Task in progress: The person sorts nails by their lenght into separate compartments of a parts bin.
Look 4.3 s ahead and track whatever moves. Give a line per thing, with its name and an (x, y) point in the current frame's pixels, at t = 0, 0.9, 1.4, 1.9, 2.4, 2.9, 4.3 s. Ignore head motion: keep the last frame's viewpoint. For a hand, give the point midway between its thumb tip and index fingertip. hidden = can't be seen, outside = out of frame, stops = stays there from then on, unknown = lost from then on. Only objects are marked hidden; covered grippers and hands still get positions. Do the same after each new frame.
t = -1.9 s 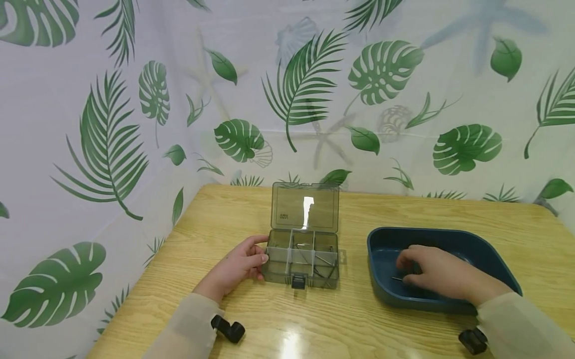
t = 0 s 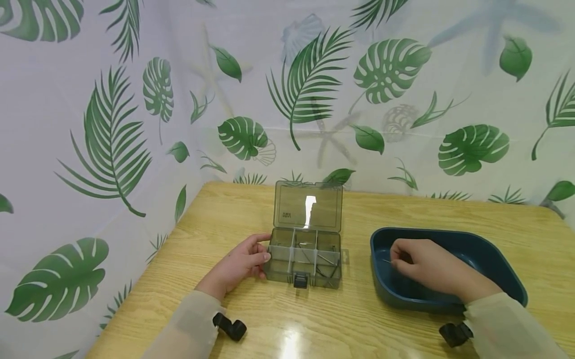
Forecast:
metal nail: (389, 262) (355, 255) (322, 251) (302, 244) (305, 244) (306, 257) (306, 257)
right hand: (392, 256) (363, 250) (333, 248) (314, 252) (319, 251) (337, 249) (403, 248)

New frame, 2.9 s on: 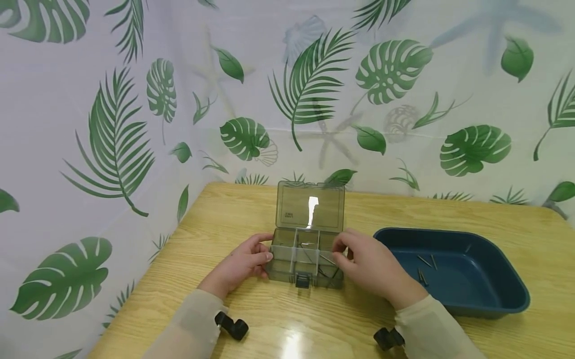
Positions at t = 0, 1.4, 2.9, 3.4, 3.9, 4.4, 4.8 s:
metal nail: (424, 260) hidden (417, 256) (389, 249) (358, 251) (334, 247) (308, 244)
right hand: (339, 249) (405, 248) (420, 256) (396, 248) (368, 246) (343, 243) (323, 245)

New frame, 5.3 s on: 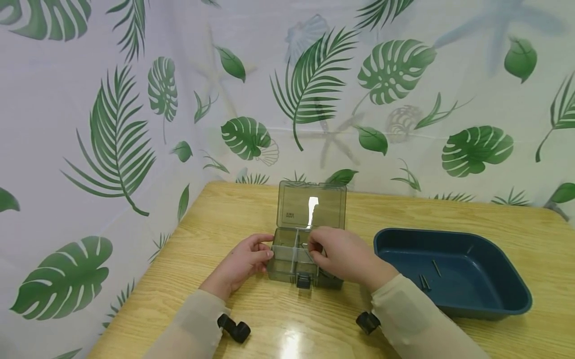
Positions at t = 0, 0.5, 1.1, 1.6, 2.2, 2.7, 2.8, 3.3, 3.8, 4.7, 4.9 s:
metal nail: (305, 245) (309, 270) stops
metal nail: (426, 283) (426, 283) (426, 283) (426, 283) (426, 283) (427, 275) (426, 277) (424, 275) (411, 259) (330, 247) (311, 244)
right hand: (319, 248) (329, 246) (376, 246) (417, 262) (420, 268) (425, 268) (425, 270) (425, 268) (412, 255) (342, 248) (326, 248)

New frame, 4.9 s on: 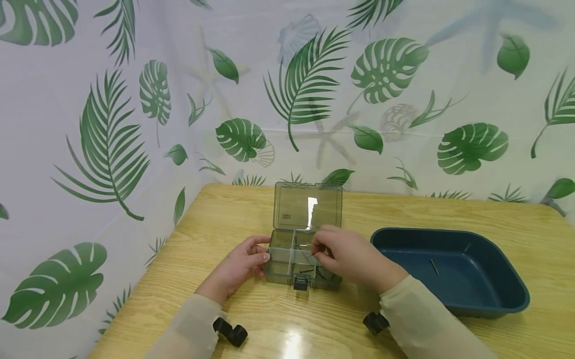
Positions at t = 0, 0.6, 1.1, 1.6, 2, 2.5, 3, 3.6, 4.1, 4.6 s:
metal nail: (307, 245) (279, 248) (280, 264) stops
metal nail: (434, 267) (434, 267) (434, 267) (434, 267) (434, 267) (434, 267) (434, 267) (435, 274) (431, 268) (415, 263)
right hand: (322, 249) (295, 250) (301, 251) (328, 249) (367, 247) (415, 253) (425, 261) (430, 264) (424, 260) (408, 255)

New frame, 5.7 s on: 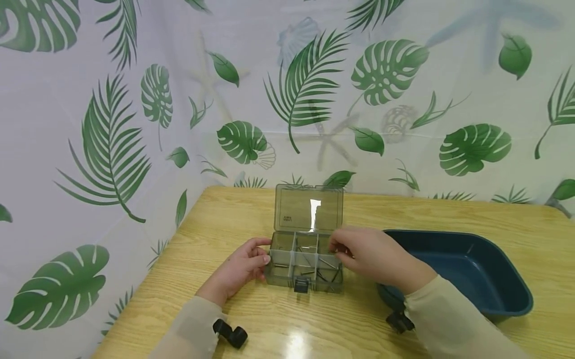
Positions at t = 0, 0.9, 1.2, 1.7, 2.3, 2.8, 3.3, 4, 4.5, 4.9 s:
metal nail: (328, 249) (292, 247) (281, 246) hidden hidden hidden hidden hidden hidden hidden
metal nail: (423, 289) (423, 289) (423, 289) (423, 289) (423, 289) (423, 289) (423, 289) (425, 292) (381, 258) (338, 249)
right hand: (337, 247) (292, 238) (295, 240) (316, 237) (357, 244) (403, 261) (420, 282) (419, 280) (384, 254) (345, 246)

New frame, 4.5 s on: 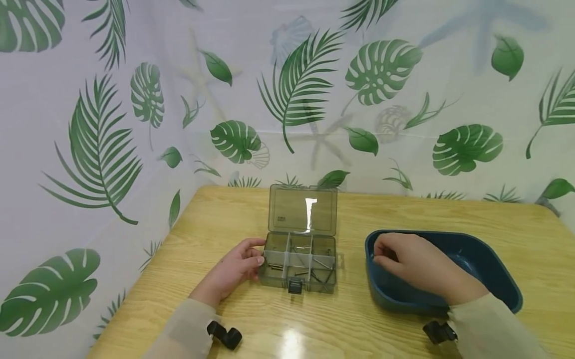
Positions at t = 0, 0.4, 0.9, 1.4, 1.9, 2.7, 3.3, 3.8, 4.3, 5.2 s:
translucent gray parts bin with hinged lid: (301, 240) (301, 240) (301, 240) (301, 240) (301, 240) (301, 240) (301, 240) (300, 241) (299, 253) (296, 261)
metal nail: (374, 258) (331, 250) (295, 240) (274, 237) hidden hidden hidden hidden hidden hidden
left hand: (277, 243) (277, 244) (277, 244) (276, 243) (277, 244) (275, 228) (280, 201) (280, 201) (275, 213) (281, 237)
right hand: (377, 254) (339, 247) (306, 238) (288, 235) (307, 232) (343, 216) (340, 204) (342, 201) (340, 213) (327, 242)

